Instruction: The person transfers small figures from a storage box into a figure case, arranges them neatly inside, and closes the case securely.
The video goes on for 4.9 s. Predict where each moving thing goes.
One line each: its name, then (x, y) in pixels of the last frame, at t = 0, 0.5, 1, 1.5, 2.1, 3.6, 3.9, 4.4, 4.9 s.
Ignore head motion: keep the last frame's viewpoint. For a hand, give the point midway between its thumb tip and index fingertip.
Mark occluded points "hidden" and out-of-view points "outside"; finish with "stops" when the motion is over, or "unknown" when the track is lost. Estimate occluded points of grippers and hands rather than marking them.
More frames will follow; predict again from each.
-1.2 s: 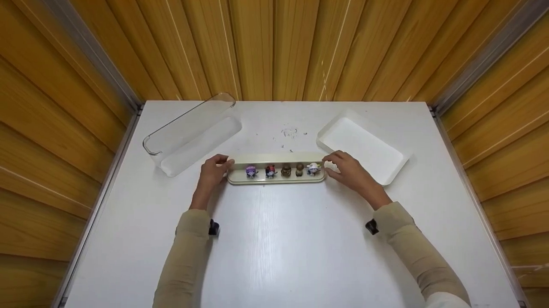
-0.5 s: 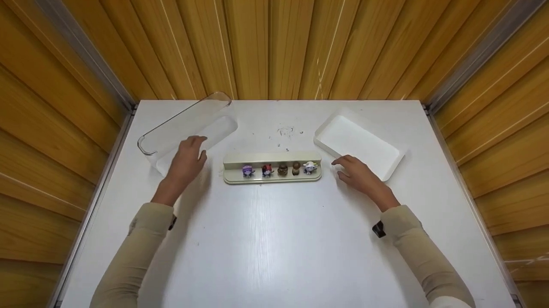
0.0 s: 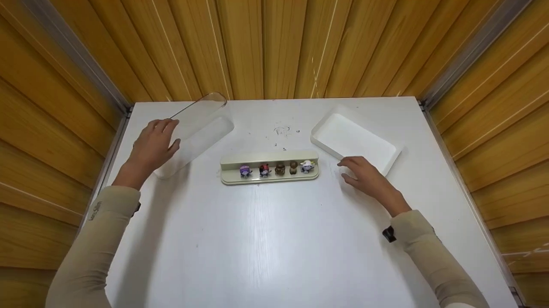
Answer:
clear plastic case cover: (184, 135) (184, 135) (184, 135) (184, 135) (184, 135) (183, 136) (177, 136) (172, 140) (177, 145)
left hand: (182, 134) (183, 134) (183, 134) (182, 135) (183, 135) (186, 135) (181, 131) (172, 138) (169, 147)
right hand: (345, 173) (336, 170) (322, 161) stops

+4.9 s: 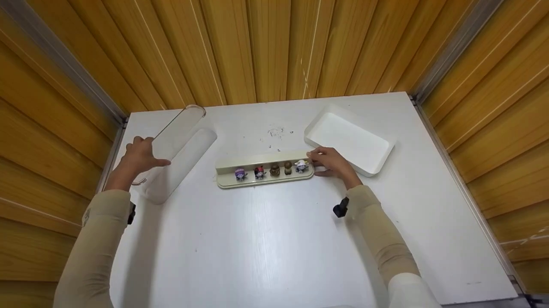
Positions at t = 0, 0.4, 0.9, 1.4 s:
clear plastic case cover: (172, 152) (173, 151) (175, 147) (188, 134)
left hand: (165, 154) (168, 151) (176, 148) (191, 137)

